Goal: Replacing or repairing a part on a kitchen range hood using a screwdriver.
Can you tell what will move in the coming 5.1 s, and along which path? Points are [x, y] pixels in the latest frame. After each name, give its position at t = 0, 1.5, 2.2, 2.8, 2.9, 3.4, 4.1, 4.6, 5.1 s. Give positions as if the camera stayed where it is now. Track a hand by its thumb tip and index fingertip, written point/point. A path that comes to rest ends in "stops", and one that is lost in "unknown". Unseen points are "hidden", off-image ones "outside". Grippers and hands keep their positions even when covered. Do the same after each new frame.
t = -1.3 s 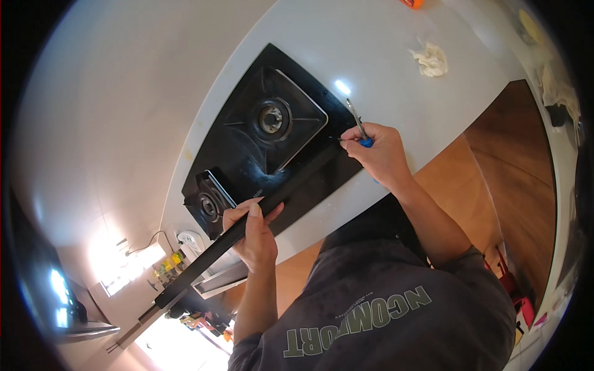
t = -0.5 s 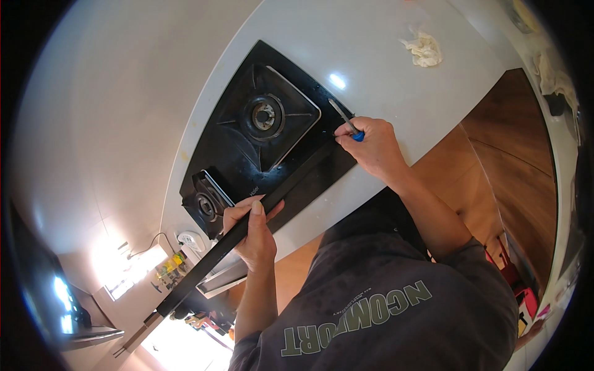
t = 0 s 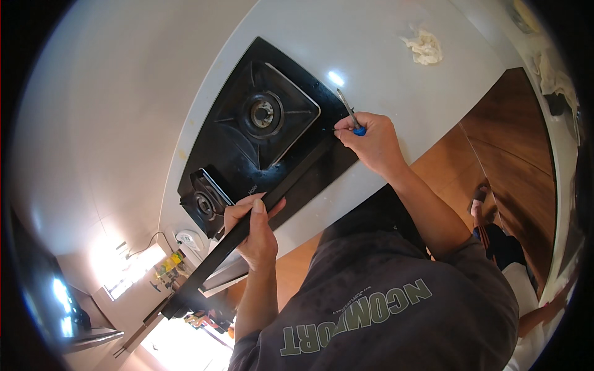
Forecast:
long black metal strip: [254, 212] [265, 244] [272, 221] [266, 225] [267, 227] [270, 226] [262, 225] [259, 222] [257, 219]
blue-handled screwdriver: [357, 127] [286, 171] [366, 158] [333, 171] [329, 172] [323, 173] [318, 168] [316, 168] [314, 165]
small dark screw: [332, 130] hidden hidden hidden hidden [270, 154] [262, 158] [262, 157] [260, 153]
left hand: [256, 203]/[255, 206] [258, 234]/[263, 226] [259, 229]/[266, 219] [252, 235]/[257, 229] [254, 238]/[258, 233] [258, 242]/[260, 234] [251, 237]/[253, 235] [248, 234]/[250, 231] [245, 230]/[249, 228]
right hand: [341, 131]/[342, 129] [285, 183]/[266, 167] [361, 172]/[355, 133] [345, 178]/[333, 160] [339, 178]/[326, 162] [332, 179]/[321, 164] [328, 175]/[316, 159] [325, 173]/[315, 159] [324, 172]/[319, 163]

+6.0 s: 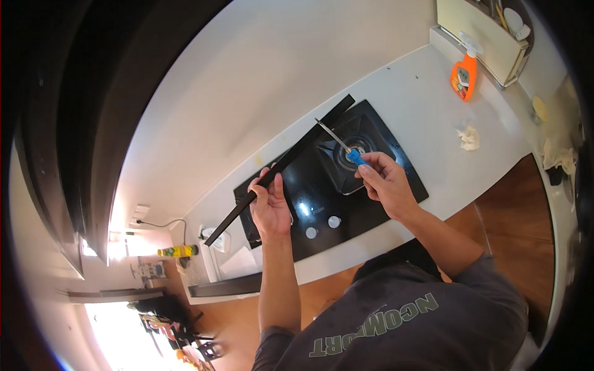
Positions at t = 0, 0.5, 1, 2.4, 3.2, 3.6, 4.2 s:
long black metal strip: [277, 168] [219, 99] [162, 26] [87, 57] [88, 55] stops
blue-handled screwdriver: [354, 155] [305, 81] outside outside outside stops
small dark screw: [316, 120] [255, 48] outside outside outside outside outside
left hand: [250, 186]/[258, 176] [188, 128]/[203, 111] [139, 51]/[155, 36] [77, 76]/[74, 73] [76, 72]/[80, 63] [78, 69]/[82, 60] [81, 66]/[83, 60]
right hand: [364, 165]/[359, 161] [320, 97]/[315, 87] [286, 11]/[281, 10] [184, 8]/[179, 4] outside outside outside

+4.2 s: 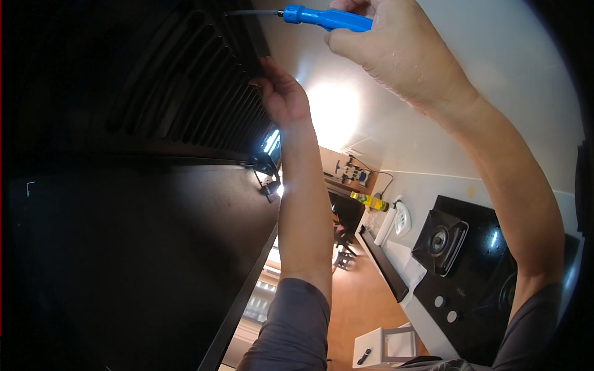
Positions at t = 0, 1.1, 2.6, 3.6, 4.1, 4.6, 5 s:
long black metal strip: [256, 58] [238, 67] [255, 60] [253, 59] [261, 54] [265, 51] [256, 59]
blue-handled screwdriver: [295, 14] [262, 25] [293, 24] [307, 20] [312, 14] [324, 12] [324, 12]
small dark screw: [226, 13] [198, 31] [225, 23] [224, 18] [236, 9] hidden hidden
left hand: [252, 75]/[250, 71] [237, 83]/[234, 82] [261, 69]/[257, 63] [257, 69]/[254, 61] [267, 66]/[263, 56] [272, 66]/[268, 52] [260, 72]/[257, 58]
right hand: [323, 27]/[339, 15] [285, 5]/[308, 26] [320, 10]/[329, 29] [302, 18]/[320, 28] outside/[300, 8] outside outside

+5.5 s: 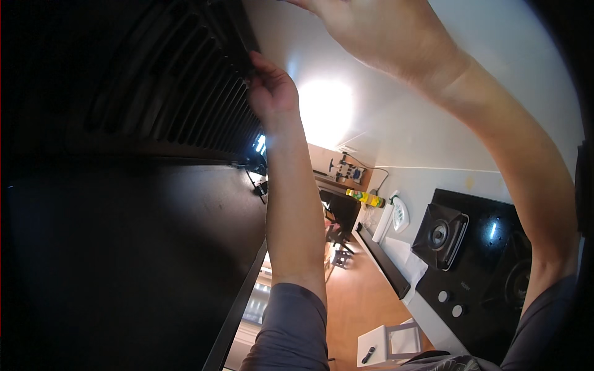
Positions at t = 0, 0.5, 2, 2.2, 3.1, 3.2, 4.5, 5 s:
long black metal strip: [244, 54] [262, 45] [247, 55] [244, 61] [252, 62] [256, 62] [272, 63] [272, 63]
blue-handled screwdriver: outside outside [283, 4] [281, 9] [372, 83] [409, 114] hidden hidden
left hand: [251, 67]/[247, 56] [267, 59]/[265, 46] [256, 72]/[256, 57] [253, 77]/[253, 62] [259, 72]/[263, 56] [262, 75]/[269, 58] [381, 197]/[384, 183] [386, 240]/[388, 236]
right hand: outside/[322, 1] outside/[365, 13] outside [308, 28]/[321, 38] [377, 74]/[377, 103] [413, 107]/[410, 132] unknown

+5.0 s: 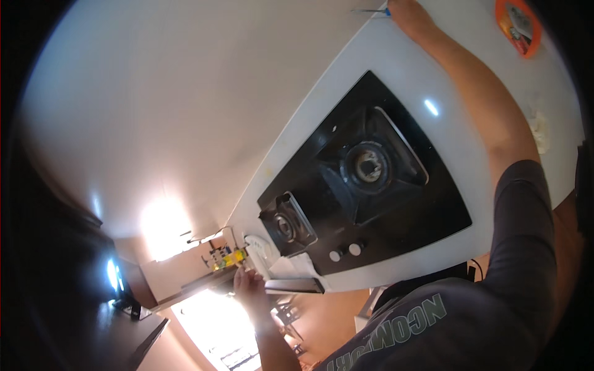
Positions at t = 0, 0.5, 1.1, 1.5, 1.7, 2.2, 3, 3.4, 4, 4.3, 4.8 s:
blue-handled screwdriver: [386, 11] [360, 185] [329, 283] [330, 292] [320, 286] [306, 293] [290, 288] [287, 288] [276, 274] [256, 257] [230, 250]
small dark screw: hidden hidden hidden hidden hidden [288, 279] [260, 279] [251, 283] [247, 260] [221, 248] [196, 248]
left hand: [243, 269]/[244, 265] [338, 226]/[350, 220] [324, 274]/[332, 271] [325, 288]/[331, 283] [313, 286]/[318, 286] [282, 279]/[285, 277] [255, 279]/[259, 275] [244, 284]/[252, 278] [246, 263]/[241, 248] [201, 251]/[191, 236] [136, 245]/[136, 238]
right hand: [400, 8]/[400, 10] [356, 193]/[355, 183] [324, 285]/[326, 281] [327, 294]/[327, 290] [321, 292]/[315, 283] [308, 298]/[305, 289] [294, 295]/[293, 288] [291, 295]/[288, 287] [281, 282]/[278, 273] [262, 264]/[258, 255] [239, 255]/[233, 248]

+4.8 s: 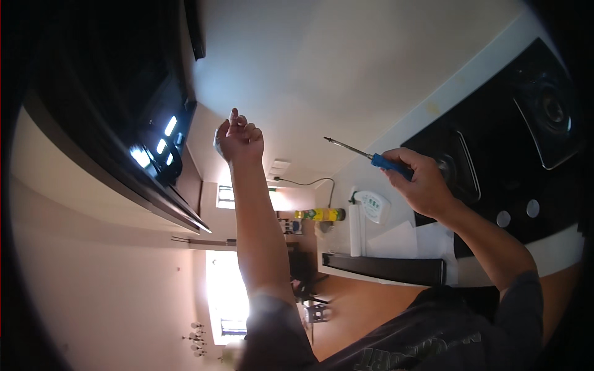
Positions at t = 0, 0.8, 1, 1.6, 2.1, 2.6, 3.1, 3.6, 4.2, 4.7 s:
long black metal strip: [193, 23] [193, 23] [189, 22] [179, 32] [183, 29] [186, 30] [187, 29] [187, 29] [188, 27] [183, 31]
blue-handled screwdriver: [379, 160] [345, 131] [342, 122] [269, 76] [223, 60] [217, 62] [218, 60] [217, 60] [217, 59] [208, 61]
small dark screw: [328, 139] [292, 113] [290, 104] [220, 64] [187, 55] [183, 58] [183, 54] [183, 55] [184, 54] [179, 57]
left hand: [227, 118]/[233, 109] [199, 66]/[200, 63] [193, 66]/[196, 62] [179, 81]/[180, 75] [182, 82]/[178, 79] [186, 84]/[181, 80] unknown
right hand: [389, 173]/[383, 161] [358, 140]/[352, 131] [355, 132]/[349, 122] [286, 81]/[281, 75] [237, 63]/[235, 60] [230, 63]/[228, 63] [230, 60]/[229, 60] [230, 62]/[229, 61] [230, 63]/[230, 61] [221, 64]/[221, 62]

